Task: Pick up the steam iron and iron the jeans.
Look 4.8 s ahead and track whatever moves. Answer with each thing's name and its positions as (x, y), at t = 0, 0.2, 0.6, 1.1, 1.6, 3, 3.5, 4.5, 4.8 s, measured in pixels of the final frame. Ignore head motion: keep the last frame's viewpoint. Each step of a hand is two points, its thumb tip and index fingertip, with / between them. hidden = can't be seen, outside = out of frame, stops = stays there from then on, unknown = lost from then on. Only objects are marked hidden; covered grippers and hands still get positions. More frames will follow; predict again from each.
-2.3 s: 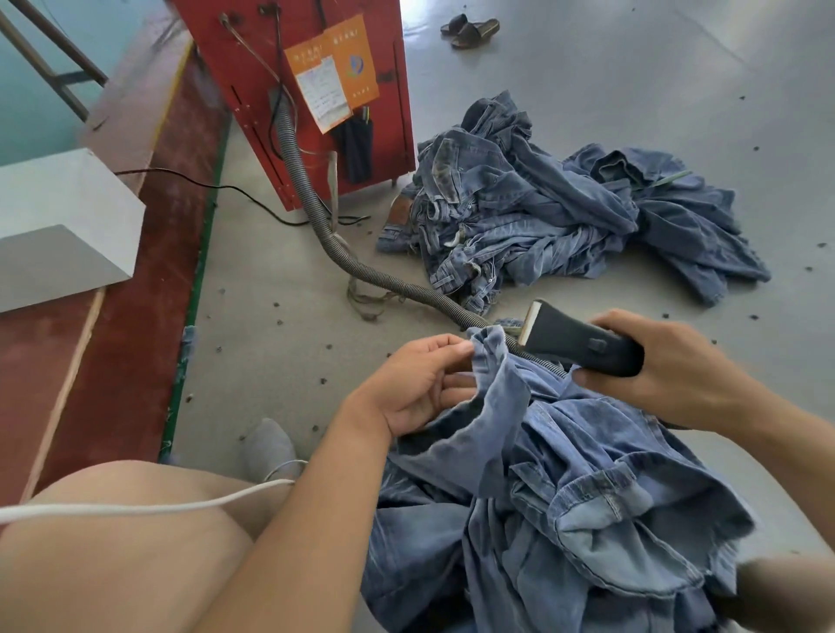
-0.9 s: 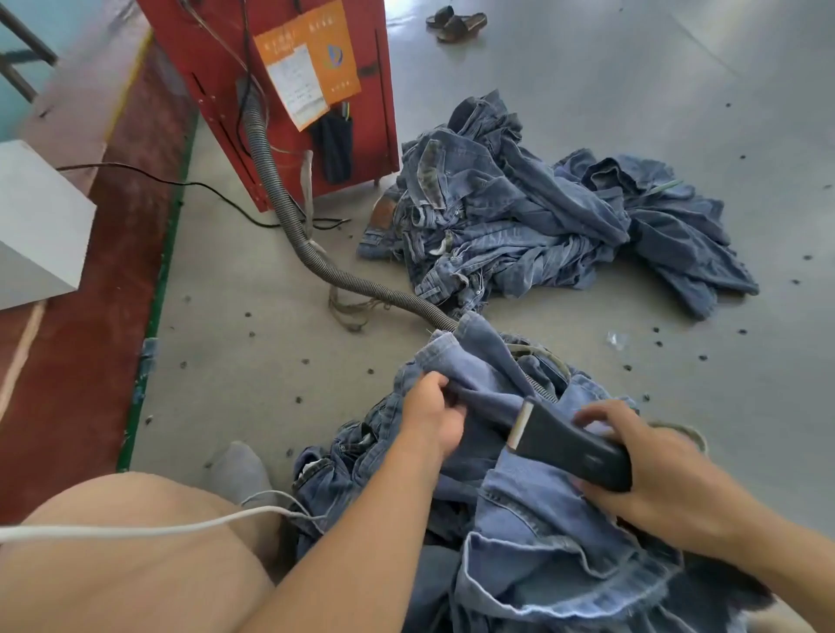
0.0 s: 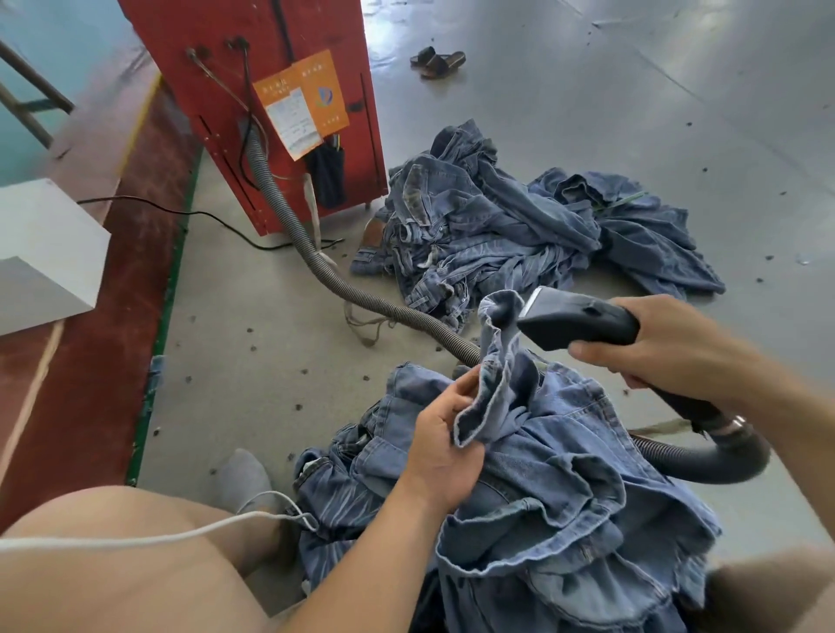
black handheld trimmer-like iron with hose: (578, 321) (569, 360) (572, 342) (571, 360) (564, 354) (561, 357) (601, 291) (571, 325) (531, 366)
left hand: (480, 400)/(498, 373) (504, 406)/(502, 370) (501, 416)/(488, 363) (483, 396)/(494, 361) (502, 412)/(500, 354) (503, 425)/(502, 395) (482, 387)/(454, 393) (479, 377)/(494, 355) (478, 377)/(487, 351)
right hand: (567, 352)/(596, 351) (567, 388)/(584, 380) (568, 377)/(574, 363) (568, 393)/(589, 386) (566, 387)/(579, 383) (563, 389)/(580, 365) (586, 329)/(605, 307) (566, 367)/(586, 339) (538, 396)/(556, 371)

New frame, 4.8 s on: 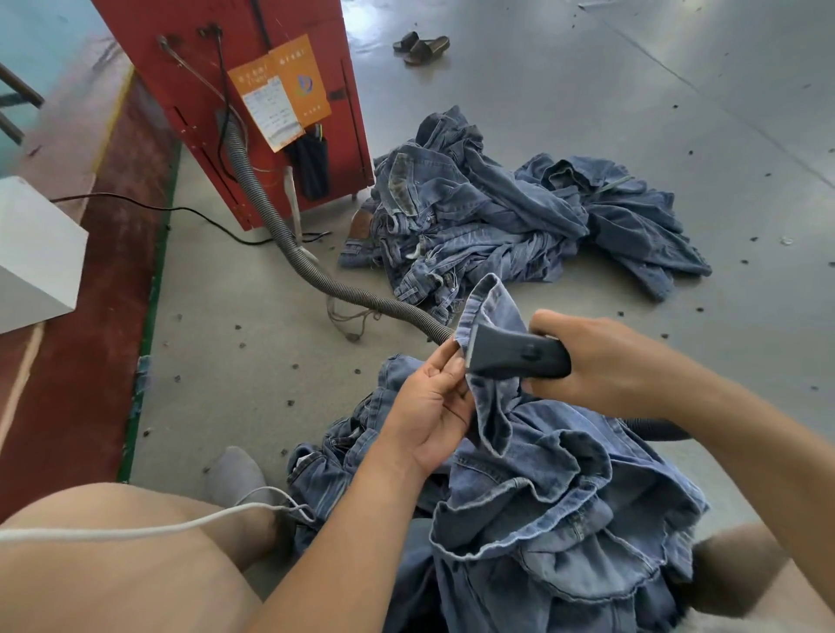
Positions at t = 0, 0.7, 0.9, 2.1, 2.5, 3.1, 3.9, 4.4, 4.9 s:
black handheld trimmer-like iron with hose: (518, 354) (553, 283) (548, 297) (532, 327) (535, 299) (520, 299) (479, 379) (477, 366) (501, 376)
bundle of blue jeans with green tie: (502, 483) (503, 485) (505, 487) (507, 467) (501, 460) (498, 474) (491, 492) (505, 485) (512, 476)
left hand: (466, 366)/(474, 340) (505, 376)/(475, 346) (423, 377)/(448, 385) (413, 353)/(410, 361) (406, 340)/(418, 340) (426, 328)/(425, 333) (388, 419)/(410, 413) (469, 445)/(420, 454) (490, 491)/(515, 482)
right hand: (525, 383)/(542, 358) (541, 320)/(565, 297) (537, 332)/(568, 324) (532, 360)/(550, 325) (531, 328)/(556, 312) (512, 329)/(530, 313) (470, 397)/(492, 369) (484, 386)/(496, 367) (513, 416)/(524, 373)

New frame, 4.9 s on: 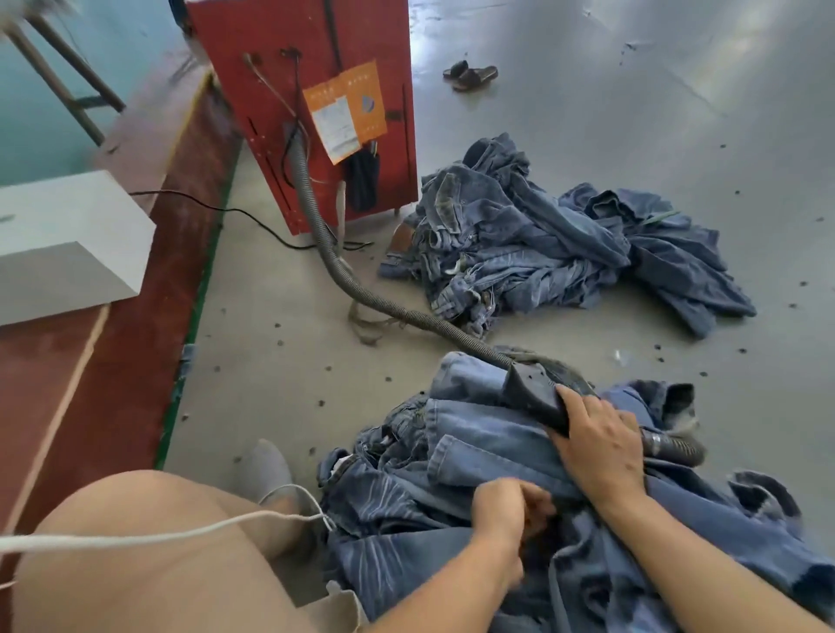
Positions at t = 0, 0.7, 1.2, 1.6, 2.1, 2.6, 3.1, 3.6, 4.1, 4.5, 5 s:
black handheld trimmer-like iron with hose: (540, 395) (548, 318) (557, 336) (539, 322) (541, 331) (565, 317) (561, 399) (544, 390) (491, 301) (530, 360) (550, 390)
bundle of blue jeans with green tie: (548, 496) (568, 486) (566, 491) (569, 492) (565, 491) (570, 495) (569, 493) (571, 498) (563, 489) (568, 492) (563, 496)
left hand: (525, 508)/(552, 502) (487, 404)/(485, 400) (494, 399)/(487, 377) (499, 405)/(495, 375) (505, 399)/(496, 370) (501, 408)/(510, 388) (490, 413)/(490, 402) (511, 413)/(518, 402) (511, 435)/(523, 424) (475, 393)/(500, 393) (476, 396)/(499, 396)
right hand: (550, 436)/(564, 394) (553, 339)/(570, 317) (559, 361)/(583, 342) (538, 343)/(560, 331) (546, 355)/(549, 334) (568, 345)/(575, 324) (589, 410)/(573, 390) (561, 397)/(543, 372) (533, 282)/(493, 260) (533, 390)/(531, 354) (556, 409)/(555, 374)

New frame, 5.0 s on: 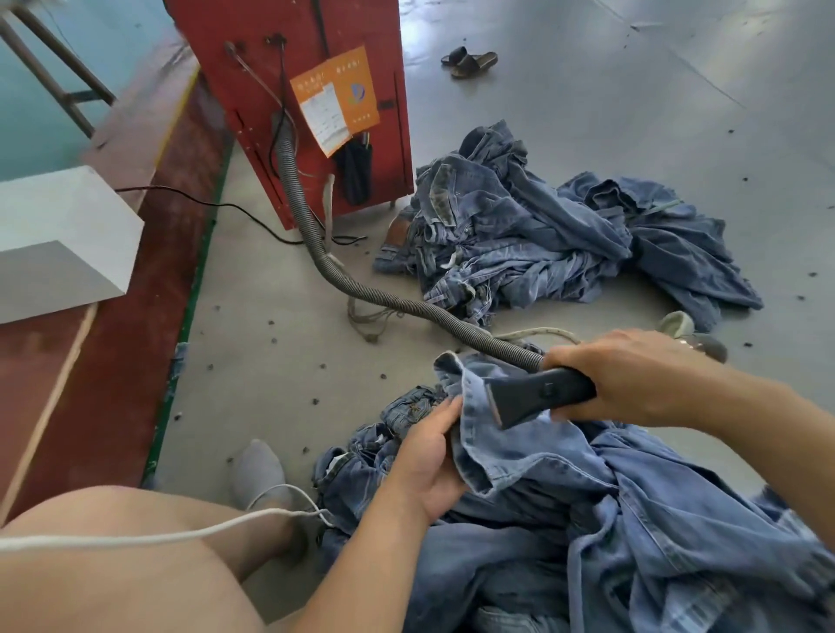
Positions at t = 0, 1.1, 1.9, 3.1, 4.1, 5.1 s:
black handheld trimmer-like iron with hose: (540, 393) (504, 353) (546, 356) (537, 398) (547, 419) (545, 319)
bundle of blue jeans with green tie: (555, 502) (554, 512) (559, 515) (573, 529) (559, 514) (555, 489)
left hand: (465, 398)/(490, 398) (485, 391)/(504, 379) (493, 399)/(504, 374) (442, 356)/(474, 380) (513, 441)/(535, 434) (486, 400)/(489, 401)
right hand: (546, 414)/(546, 376) (506, 381)/(525, 353) (549, 381)/(562, 362) (549, 416)/(553, 387) (565, 426)/(555, 402) (553, 345)/(558, 323)

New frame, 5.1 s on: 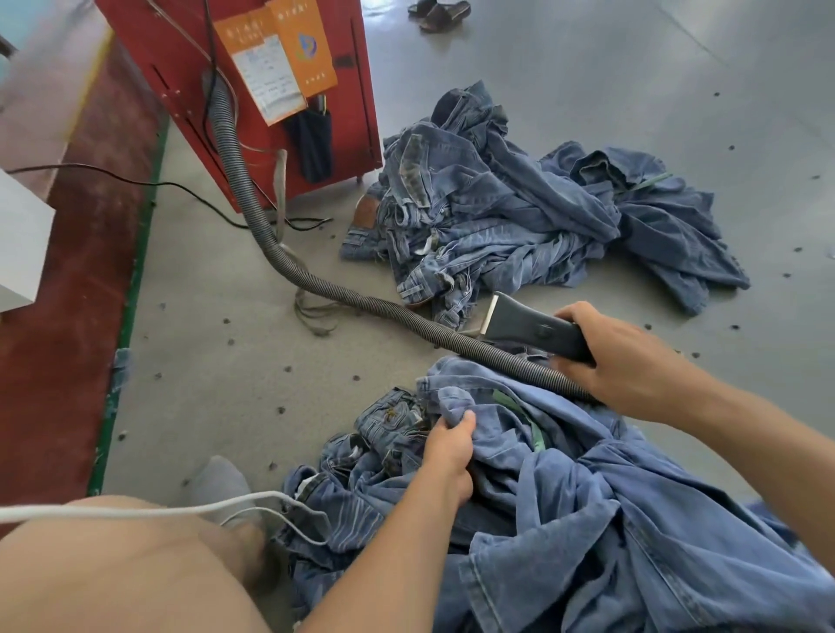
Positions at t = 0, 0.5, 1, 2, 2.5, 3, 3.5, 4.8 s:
black handheld trimmer-like iron with hose: (538, 329) (642, 218) (511, 379) (481, 379) (487, 424) (490, 419) (494, 405) (498, 392)
bundle of blue jeans with green tie: (548, 509) (628, 571) (517, 522) (493, 519) (497, 532) stops
left hand: (470, 411)/(473, 410) (449, 276)/(451, 304) (440, 488)/(457, 474) (414, 459)/(391, 439) (470, 497)/(443, 468) (465, 488)/(445, 471) (454, 460)/(431, 443) (450, 428)/(456, 402)
right hand: (548, 359)/(553, 334) (625, 275)/(659, 234) (530, 412)/(530, 378) (488, 412)/(492, 380) (482, 442)/(517, 425) (489, 437)/(515, 420) (498, 427)/(523, 412) (499, 416)/(528, 406)

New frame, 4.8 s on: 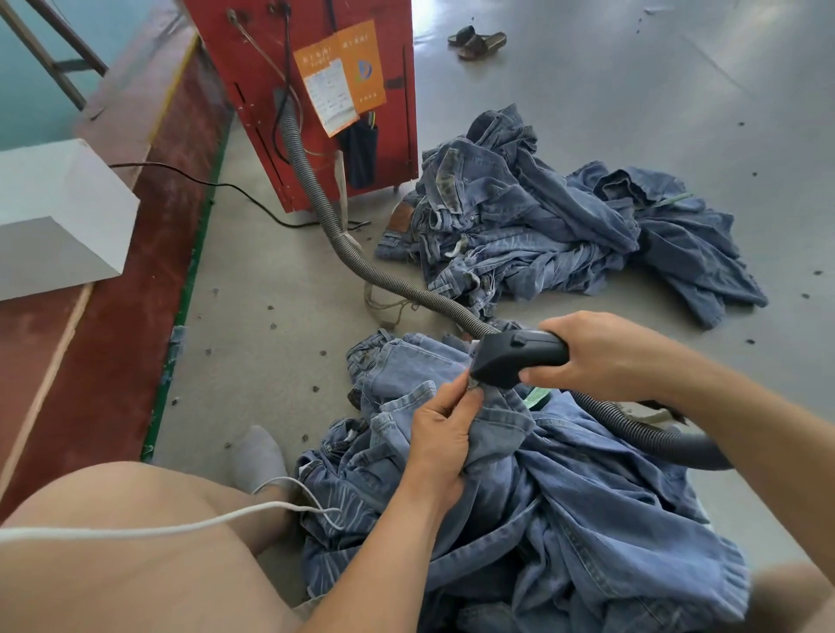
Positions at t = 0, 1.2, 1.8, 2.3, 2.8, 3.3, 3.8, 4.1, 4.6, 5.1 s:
black handheld trimmer-like iron with hose: (519, 354) (520, 340) (526, 340) (495, 384) (520, 393) (539, 332) (537, 360) (537, 357) (546, 370) (539, 356)
bundle of blue jeans with green tie: (515, 476) (515, 480) (526, 479) (525, 492) (523, 498) (522, 498) (517, 501) (526, 507) stops
left hand: (476, 390)/(481, 369) (423, 389)/(403, 373) (421, 413)/(444, 385) (434, 389)/(476, 364) (411, 368)/(462, 360) (584, 500)/(608, 452) (433, 488)/(435, 433) (479, 426)/(432, 437) (439, 418)/(456, 425) (454, 435)/(463, 446)
right hand: (520, 374)/(545, 366) (518, 359)/(540, 345) (525, 364)/(546, 349) (499, 406)/(512, 381) (526, 415)/(530, 390) (537, 386)/(566, 357) (547, 404)/(562, 376) (544, 399)/(566, 352) (554, 408)/(579, 373) (544, 394)/(576, 363)

